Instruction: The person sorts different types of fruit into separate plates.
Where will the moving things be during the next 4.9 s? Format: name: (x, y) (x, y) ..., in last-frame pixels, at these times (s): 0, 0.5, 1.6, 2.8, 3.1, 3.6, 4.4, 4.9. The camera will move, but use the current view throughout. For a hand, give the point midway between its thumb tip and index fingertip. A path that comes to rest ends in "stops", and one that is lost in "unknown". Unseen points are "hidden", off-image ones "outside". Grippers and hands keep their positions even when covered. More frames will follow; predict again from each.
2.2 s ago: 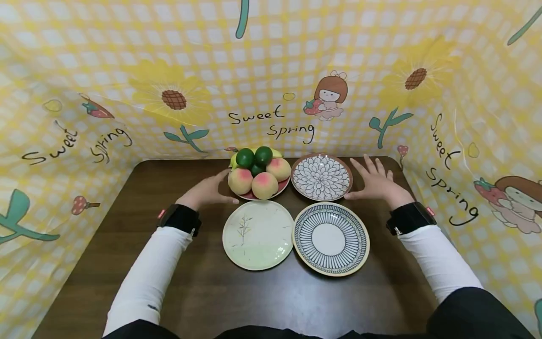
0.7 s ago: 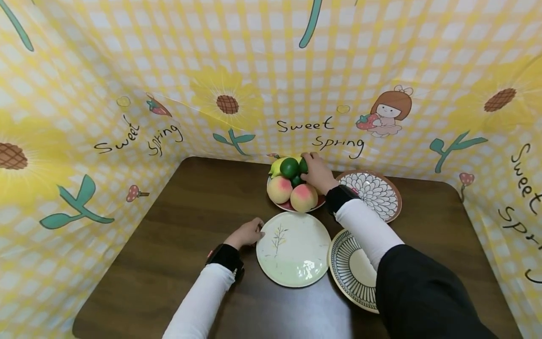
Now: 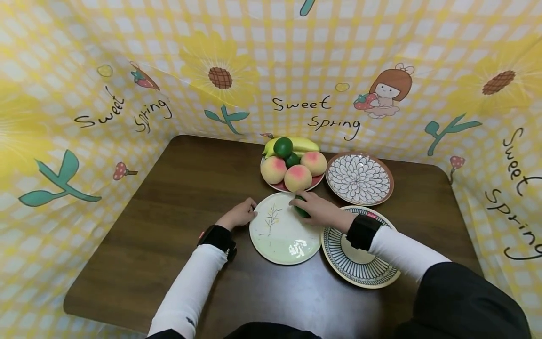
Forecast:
green lime: (283, 148) (283, 148) (281, 149) (276, 214) (276, 214) (276, 214) (271, 214) (271, 214)
right hand: (286, 211) (287, 211) (265, 147) (261, 223) (261, 223) (261, 223) (274, 154) (279, 162)

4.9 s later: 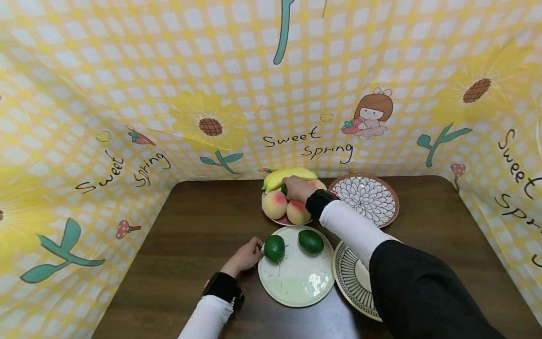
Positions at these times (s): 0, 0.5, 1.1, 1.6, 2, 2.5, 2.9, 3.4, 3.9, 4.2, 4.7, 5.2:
green lime: (285, 188) (284, 189) (286, 186) (288, 222) (292, 261) (290, 264) (297, 269) stops
right hand: (279, 192) (278, 191) (276, 185) (275, 220) (279, 259) (276, 268) (293, 267) (400, 253) (404, 261) (404, 260) (400, 265) (401, 266)

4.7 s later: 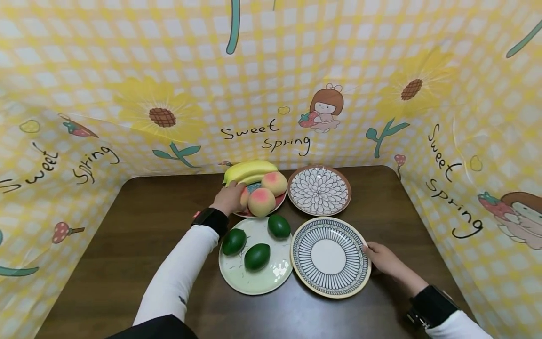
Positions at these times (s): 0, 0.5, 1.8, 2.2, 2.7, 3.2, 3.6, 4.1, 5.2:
peach: (241, 197) (239, 198) (348, 240) stops
peach: (262, 202) (262, 202) (262, 202) (262, 202) (262, 202) (261, 201) (261, 200) (261, 201) (318, 239)
left hand: (239, 195) (235, 194) (342, 236) (343, 238) (328, 209) (261, 189) (257, 196) (256, 196) (313, 235)

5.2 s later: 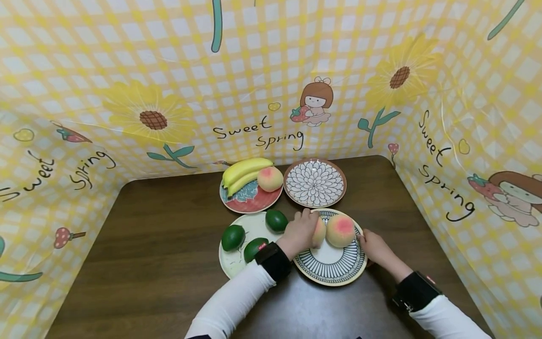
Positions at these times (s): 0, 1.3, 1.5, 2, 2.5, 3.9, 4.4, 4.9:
peach: (270, 179) (270, 179) (270, 179) (270, 179) (272, 179) (329, 235) (333, 263) (332, 264)
left hand: (310, 228) (313, 227) (315, 215) (263, 157) (269, 176) (327, 233) (332, 266) (333, 264)

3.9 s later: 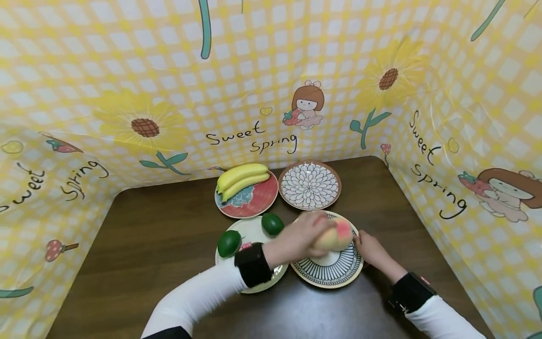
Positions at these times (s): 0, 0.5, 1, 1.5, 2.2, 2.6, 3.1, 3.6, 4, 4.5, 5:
peach: (324, 237) (330, 265) stops
yellow banana: (241, 170) (241, 170) (241, 170) (241, 170) (241, 170) (245, 167) (247, 161) (304, 167) (319, 180) (320, 185) (319, 188)
left hand: (322, 235) (328, 268) (330, 266) (332, 253) (237, 167) (229, 174) (232, 167) (288, 174) (305, 185) (308, 188) (284, 160)
right hand: (346, 239) (345, 239) (346, 239) (346, 223) (325, 190) stops

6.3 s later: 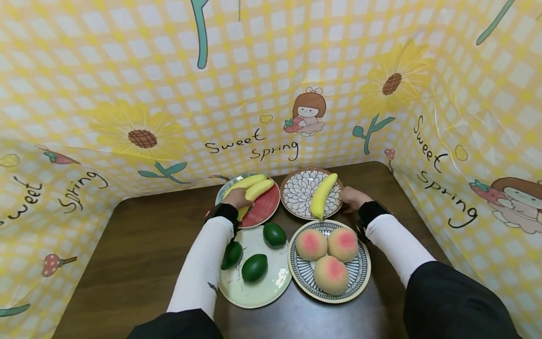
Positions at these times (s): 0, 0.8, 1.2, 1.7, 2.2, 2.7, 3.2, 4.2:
yellow banana: (252, 192) (308, 187) (310, 189) stops
yellow banana: (243, 183) (243, 183) (243, 183) (243, 183) (248, 186) (251, 187) (254, 186) hidden
left hand: (243, 198) (297, 192) (300, 196) (294, 183) (235, 190) (234, 195) (239, 194) unknown

